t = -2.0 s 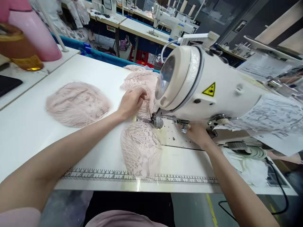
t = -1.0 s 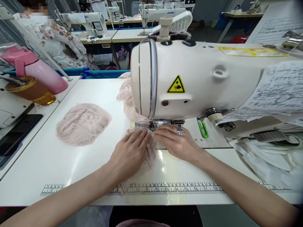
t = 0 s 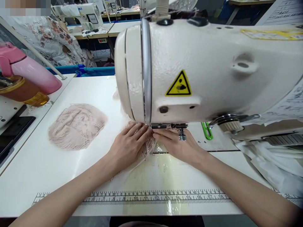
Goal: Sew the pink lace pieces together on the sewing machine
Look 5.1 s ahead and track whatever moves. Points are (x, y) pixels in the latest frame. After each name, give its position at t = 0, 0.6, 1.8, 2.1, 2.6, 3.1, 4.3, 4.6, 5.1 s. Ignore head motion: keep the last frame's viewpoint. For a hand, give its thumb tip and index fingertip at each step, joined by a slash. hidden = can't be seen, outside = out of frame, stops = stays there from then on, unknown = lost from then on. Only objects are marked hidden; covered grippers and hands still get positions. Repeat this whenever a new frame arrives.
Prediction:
pink lace cup piece: (143, 143) (145, 141) (140, 138) (142, 137) (137, 136) (137, 136) (138, 135) stops
left hand: (146, 141)/(152, 129) (145, 140)/(152, 129) (133, 137)/(137, 146) (140, 139)/(142, 144) (142, 143)/(153, 134) (139, 145)/(152, 133) (147, 144)/(150, 130) stops
right hand: (165, 137)/(154, 135) (167, 135)/(155, 134) (157, 143)/(150, 141) (157, 144)/(150, 145) (157, 142)/(151, 146) (153, 144)/(147, 147) (161, 137)/(153, 139) (162, 137)/(155, 133) (163, 136)/(154, 134)

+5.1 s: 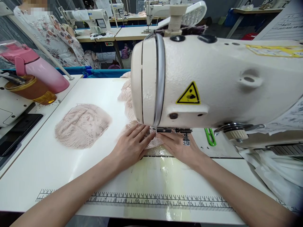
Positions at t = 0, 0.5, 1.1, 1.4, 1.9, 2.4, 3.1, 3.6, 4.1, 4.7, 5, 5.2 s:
pink lace cup piece: (142, 136) (138, 133) (136, 131) (136, 130) (135, 129) (137, 128) (136, 130) (140, 134) (138, 134) (139, 137) stops
left hand: (149, 145)/(155, 133) (144, 144)/(154, 136) (143, 143)/(152, 135) (146, 144)/(151, 134) (149, 145)/(151, 133) (150, 145)/(153, 133) (146, 142)/(149, 138) (142, 146)/(146, 145) (147, 152)/(142, 159) (146, 157)/(156, 137) (142, 154)/(155, 138) (141, 152)/(154, 137)
right hand: (165, 140)/(157, 137) (162, 142)/(154, 141) (158, 144)/(152, 145) (159, 142)/(154, 144) (162, 139)/(160, 138) (168, 139)/(157, 136) (166, 139)/(158, 136) (159, 146)/(156, 149) (155, 156)/(153, 160) (153, 157)/(153, 159) (152, 159)/(151, 161) (151, 159)/(150, 161)

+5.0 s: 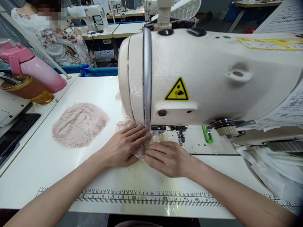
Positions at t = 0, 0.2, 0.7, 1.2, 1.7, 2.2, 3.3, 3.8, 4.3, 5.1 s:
pink lace cup piece: (136, 136) (137, 136) (136, 135) (136, 134) (135, 132) (132, 129) (131, 127) stops
left hand: (140, 152)/(152, 136) (138, 150)/(151, 135) (142, 149)/(152, 133) (144, 150)/(153, 134) (144, 150)/(153, 133) (143, 142)/(145, 140) (143, 139)/(149, 132) (145, 141)/(151, 133) (143, 141)/(152, 134) (147, 139)/(150, 131)
right hand: (148, 156)/(147, 158) (148, 157)/(147, 158) (152, 152)/(149, 154) (157, 144)/(155, 148) (160, 140)/(157, 142) (157, 144)/(150, 145) (160, 138)/(152, 138) unknown

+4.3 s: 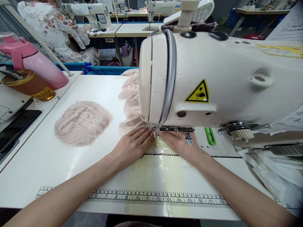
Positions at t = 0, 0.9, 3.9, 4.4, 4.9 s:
pink lace cup piece: (83, 123) (83, 123) (20, 114) (146, 192) (152, 170)
left hand: (148, 142)/(156, 134) (151, 140)/(154, 132) outside (139, 135)/(138, 138) (159, 159)/(164, 142)
right hand: (163, 134)/(157, 132) (160, 142)/(156, 134) (165, 130)/(162, 128) (167, 129)/(166, 133) (171, 137)/(160, 137)

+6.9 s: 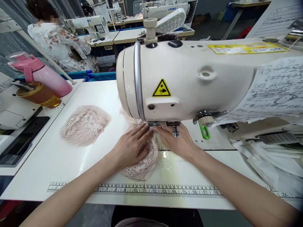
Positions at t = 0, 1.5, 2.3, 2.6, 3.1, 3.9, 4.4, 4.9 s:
pink lace cup piece: (131, 118) (127, 113) (121, 117) (120, 119) (120, 121) (124, 119) (121, 116) (91, 78)
pink lace cup piece: (141, 153) (130, 165) stops
green thread snips: (204, 131) (204, 131) (200, 128) (197, 127) (186, 130) (144, 134) (154, 133) (195, 138)
left hand: (148, 145)/(153, 130) (142, 132)/(140, 120) (133, 131)/(139, 127) (133, 132)/(132, 128) (130, 128)/(132, 130) (132, 131)/(133, 131) (125, 124)/(127, 126) (51, 57)/(35, 47)
right hand: (164, 131)/(155, 129) (168, 125)/(162, 126) (200, 134)/(195, 126) (207, 134)/(196, 122) (194, 137)/(186, 125) (150, 141)/(146, 129) (161, 141)/(160, 130) (198, 143)/(197, 134)

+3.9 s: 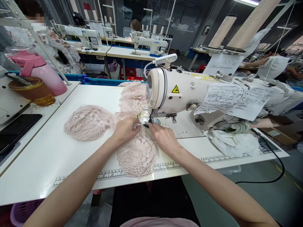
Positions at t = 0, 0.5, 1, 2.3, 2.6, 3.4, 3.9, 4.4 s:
pink lace cup piece: (125, 119) (123, 116) (97, 81) (103, 99) stops
green thread snips: (149, 127) (156, 127) (183, 129) (190, 130) (188, 132) stops
left hand: (138, 125)/(138, 126) (137, 118)/(136, 120) (84, 60)/(71, 50) (125, 158)/(122, 159) (152, 121)/(152, 120) (153, 124)/(156, 127) (151, 120)/(150, 123) (144, 116)/(145, 120)
right hand: (155, 131)/(149, 123) (163, 131)/(160, 124) (186, 131)/(184, 127) (191, 134)/(185, 129) (189, 136)/(184, 130) stops

